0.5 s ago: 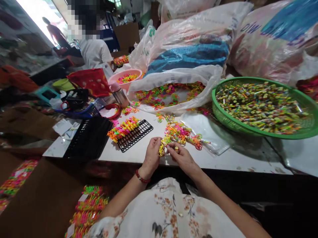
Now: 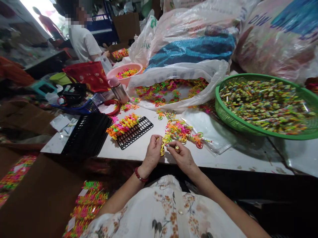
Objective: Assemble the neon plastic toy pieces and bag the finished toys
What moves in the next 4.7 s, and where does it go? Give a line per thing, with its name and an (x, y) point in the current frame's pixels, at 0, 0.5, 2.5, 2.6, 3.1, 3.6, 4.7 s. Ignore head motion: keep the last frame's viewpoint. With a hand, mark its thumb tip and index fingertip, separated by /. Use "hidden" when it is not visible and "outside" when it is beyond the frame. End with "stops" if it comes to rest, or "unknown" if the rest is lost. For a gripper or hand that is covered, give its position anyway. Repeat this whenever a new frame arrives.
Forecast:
green and orange toy bicycle: hidden hidden (156, 119) (159, 122) (170, 143) (171, 143) (167, 147)
left hand: (162, 137)/(162, 140) (162, 138)/(162, 140) (157, 119)/(155, 117) (157, 119)/(156, 122) (167, 132)/(166, 137) (168, 135)/(168, 139) (165, 136)/(164, 142)

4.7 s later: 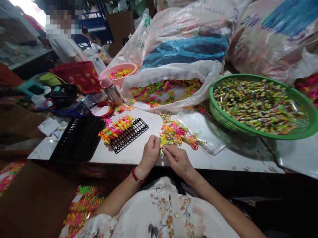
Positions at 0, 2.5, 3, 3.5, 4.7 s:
yellow and pink toy piece: hidden (151, 95) (153, 108) (154, 124) hidden
left hand: (159, 138)/(159, 144) (152, 97)/(150, 96) (154, 108)/(150, 110) (158, 126)/(153, 121) (157, 103)/(159, 102)

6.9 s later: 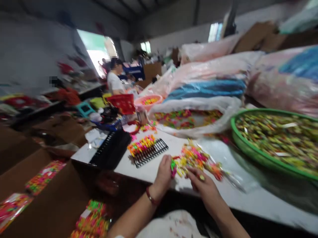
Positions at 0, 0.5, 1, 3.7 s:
green and pink toy bicycle: (173, 167) (181, 175) (180, 175) hidden
left hand: (172, 156)/(174, 163) (178, 162)/(179, 169) (177, 163)/(178, 170) unknown
right hand: (188, 172)/(186, 172) (190, 173)/(187, 174) (190, 175)/(187, 174) (198, 171)/(193, 172)

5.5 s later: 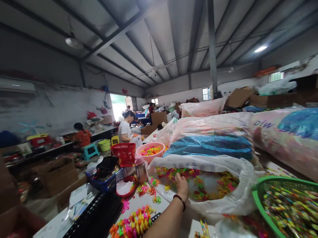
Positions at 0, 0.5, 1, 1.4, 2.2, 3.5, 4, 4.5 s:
red-orange toy bicycle: hidden (185, 235) outside outside outside hidden hidden hidden
small green toy piece: hidden hidden hidden hidden hidden hidden (170, 186) outside
left hand: (185, 177)/(184, 177) (184, 223)/(183, 229) outside outside outside (177, 185)/(176, 185) (171, 181)/(169, 180) (181, 236)/outside

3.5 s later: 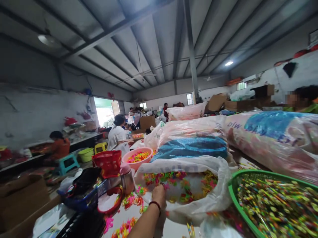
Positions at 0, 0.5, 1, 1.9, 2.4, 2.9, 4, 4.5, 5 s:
small green toy piece: hidden (158, 193) outside outside hidden hidden hidden hidden hidden
left hand: (166, 191)/(164, 191) (158, 188)/(157, 187) outside outside (135, 194)/(131, 193) (166, 195)/(163, 194) (182, 202)/(175, 198) (151, 186)/(152, 194) unknown

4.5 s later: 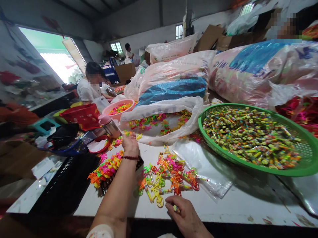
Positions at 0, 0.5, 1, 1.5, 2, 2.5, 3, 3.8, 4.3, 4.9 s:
black plastic rack with neon toys: (108, 172) (108, 172) (108, 172) (108, 172) (108, 172) (108, 172) (108, 172) (119, 171) (114, 188) (109, 193)
green and red toy bicycle: hidden hidden (153, 130) (151, 161) (159, 184) (161, 187) (158, 191) (144, 196) (151, 174) (130, 169)
right hand: (167, 204)/(164, 207) (167, 202)/(165, 206) (166, 202)/(165, 205) (169, 195)/(166, 188) (164, 191)/(165, 191) (165, 192)/(166, 189) (160, 196)/(156, 192) (140, 204)/(142, 203) (144, 179)/(148, 180) (125, 175)/(127, 175)

